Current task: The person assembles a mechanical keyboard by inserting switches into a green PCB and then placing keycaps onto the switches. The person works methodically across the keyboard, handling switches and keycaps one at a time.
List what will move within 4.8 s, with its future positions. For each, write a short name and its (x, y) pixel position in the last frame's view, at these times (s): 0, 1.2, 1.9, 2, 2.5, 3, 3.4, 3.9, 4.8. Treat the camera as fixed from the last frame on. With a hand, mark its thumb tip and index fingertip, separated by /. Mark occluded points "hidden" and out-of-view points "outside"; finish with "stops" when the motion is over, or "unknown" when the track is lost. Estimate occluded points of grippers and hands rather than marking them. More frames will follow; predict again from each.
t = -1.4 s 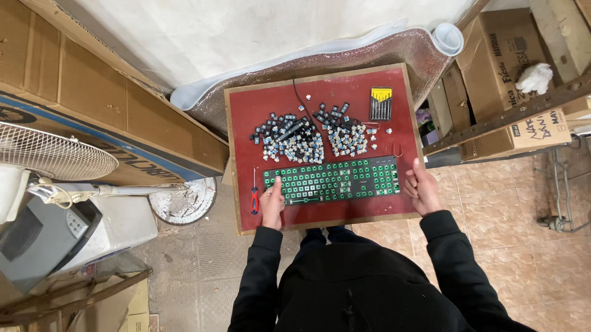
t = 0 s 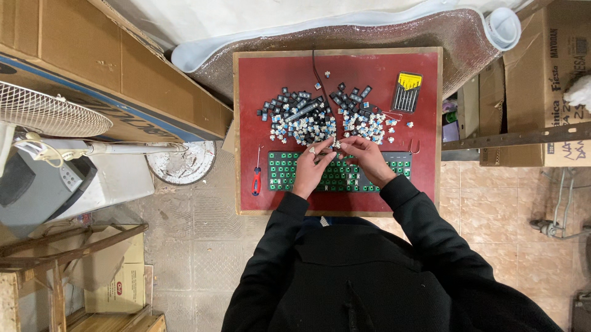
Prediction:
blue and white keyboard switch: (337, 145) (320, 192) (283, 162) (282, 160) stops
left hand: (333, 153)/(331, 136) (321, 195)/(322, 187) (271, 175)/(270, 163) (277, 180)/(273, 165) (281, 192)/(275, 168) stops
right hand: (341, 145)/(339, 141) (326, 193)/(324, 183) (284, 164)/(284, 161) (284, 161)/(284, 159) (281, 161)/(282, 157) (280, 159)/(281, 156) (278, 159)/(284, 156) (279, 158)/(280, 154) (278, 159)/(284, 155)

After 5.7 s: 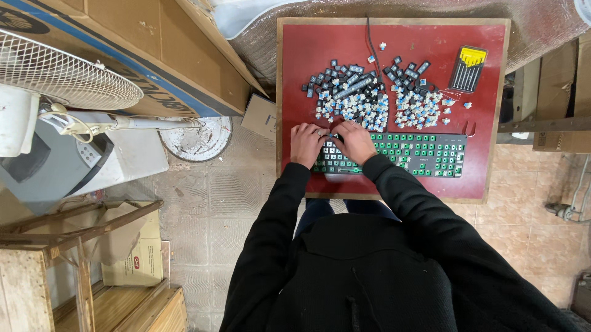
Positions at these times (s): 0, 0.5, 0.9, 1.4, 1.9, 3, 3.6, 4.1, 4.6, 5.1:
blue and white keyboard switch: (330, 136) (328, 135) (327, 135) (330, 135) (328, 135) (330, 135) (329, 136) (330, 134) (345, 137) (346, 136)
right hand: (332, 139)/(333, 133) (330, 140)/(333, 133) (329, 141)/(333, 135) (332, 141)/(333, 134) (332, 141)/(333, 134) (332, 137)/(337, 136) (332, 139)/(333, 135) (334, 138)/(334, 134) (349, 144)/(346, 139) (350, 144)/(347, 141)

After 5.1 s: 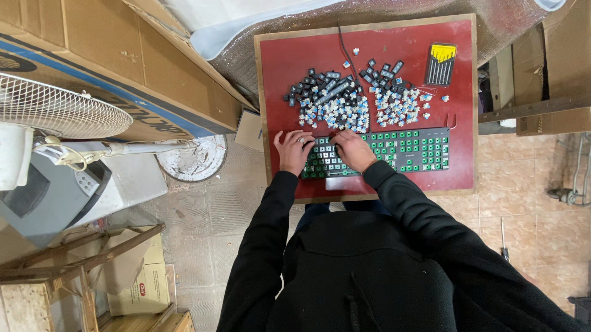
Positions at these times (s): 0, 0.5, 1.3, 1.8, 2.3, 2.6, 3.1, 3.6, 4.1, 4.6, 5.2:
blue and white keyboard switch: (331, 139) (319, 142) (315, 140) (318, 139) (321, 138) (321, 138) hidden hidden hidden hidden hidden
blue and white keyboard switch: hidden hidden hidden hidden (329, 116) (332, 138) (323, 134) (322, 132) (322, 135) hidden hidden
blue and white keyboard switch: hidden hidden hidden hidden hidden hidden hidden hidden hidden (354, 119) (330, 126)
left hand: (315, 141)/(313, 138) (314, 140)/(312, 137) (311, 141)/(311, 138) (315, 145)/(314, 138) (308, 146)/(309, 142) (317, 160)/(320, 155) (320, 146)/(317, 130) (320, 136)/(320, 133) (318, 135)/(317, 138) (321, 137)/(320, 128) (321, 134)/(319, 129)
right hand: (336, 146)/(333, 144) (321, 146)/(319, 140) (319, 145)/(320, 139) (358, 131)/(356, 130) (331, 121)/(330, 115) (334, 139)/(333, 136) (327, 133)/(327, 131) (326, 134)/(328, 131) (324, 136)/(328, 134) (353, 122)/(352, 119) (332, 126)/(330, 122)

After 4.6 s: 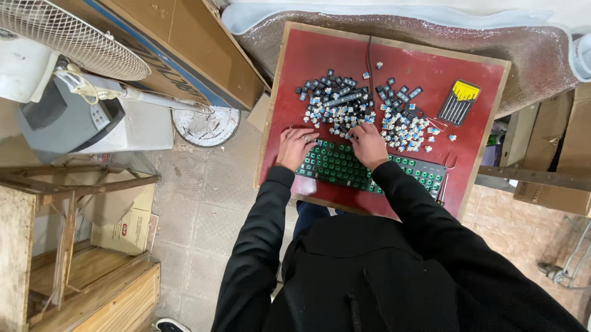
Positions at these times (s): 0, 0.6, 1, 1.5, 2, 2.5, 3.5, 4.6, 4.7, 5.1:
blue and white keyboard switch: (353, 136) (328, 136) (335, 144) (323, 147) stops
blue and white keyboard switch: hidden hidden hidden hidden hidden hidden (349, 129) (336, 149) (337, 151) (337, 167)
left hand: (317, 143)/(319, 134) (317, 140)/(317, 135) (318, 148)/(319, 139) (321, 147)/(321, 142) (324, 146)/(323, 142) (323, 144)/(321, 142) (325, 149)/(325, 142) (331, 146)/(333, 143) (332, 148)/(333, 144) (330, 172)/(333, 167)
right hand: (351, 138)/(352, 135) (330, 136)/(329, 132) (336, 145)/(335, 138) (327, 146)/(327, 142) (328, 145)/(328, 138) (326, 147)/(327, 141) (352, 136)/(349, 129) (340, 153)/(341, 143) (343, 152)/(340, 144) (341, 167)/(338, 160)

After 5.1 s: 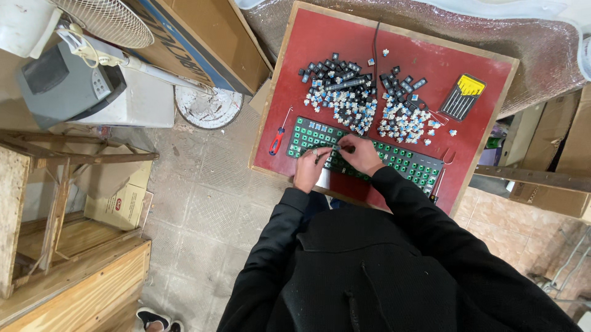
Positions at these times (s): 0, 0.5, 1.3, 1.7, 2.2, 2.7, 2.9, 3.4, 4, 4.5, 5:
blue and white keyboard switch: (336, 148) (330, 131) stops
blue and white keyboard switch: hidden hidden hidden hidden (351, 124) (353, 129) (346, 132) (353, 118) (343, 130) (340, 151) (341, 149)
left hand: (328, 155)/(332, 149) (316, 146)/(322, 141) (323, 146)/(324, 144) (320, 139)/(326, 129) (338, 135)/(340, 123) (343, 133)/(344, 124) (344, 140)/(343, 128) (314, 114)/(315, 105) (344, 135)/(345, 122) (335, 156)/(336, 131) (340, 150)/(339, 143)
right hand: (340, 150)/(338, 142) (331, 130)/(333, 129) (329, 131)/(333, 134) (355, 120)/(354, 114) (351, 126)/(350, 117) (351, 129)/(348, 129) (347, 135)/(346, 134) (352, 121)/(353, 114) (346, 129)/(340, 127) (343, 156)/(342, 146) (341, 155)/(343, 145)

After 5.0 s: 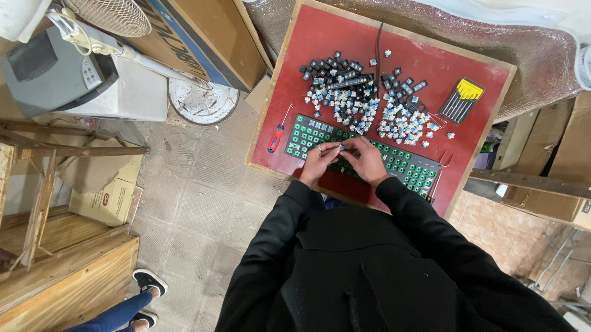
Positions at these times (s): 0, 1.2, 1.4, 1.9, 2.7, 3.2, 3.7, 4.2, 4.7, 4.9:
blue and white keyboard switch: (341, 148) (340, 133) stops
left hand: (340, 149)/(339, 142) (332, 145)/(334, 139) (331, 149)/(334, 138) (327, 149)/(334, 134) (325, 154)/(333, 136) stops
right hand: (341, 154)/(343, 144) (342, 134)/(344, 131) (341, 135)/(344, 134) (341, 138)/(344, 130) (338, 135)/(342, 132) (338, 135)/(342, 133) (337, 132)/(343, 132) (341, 138)/(344, 133) (360, 123)/(361, 122) (356, 126)/(359, 122)

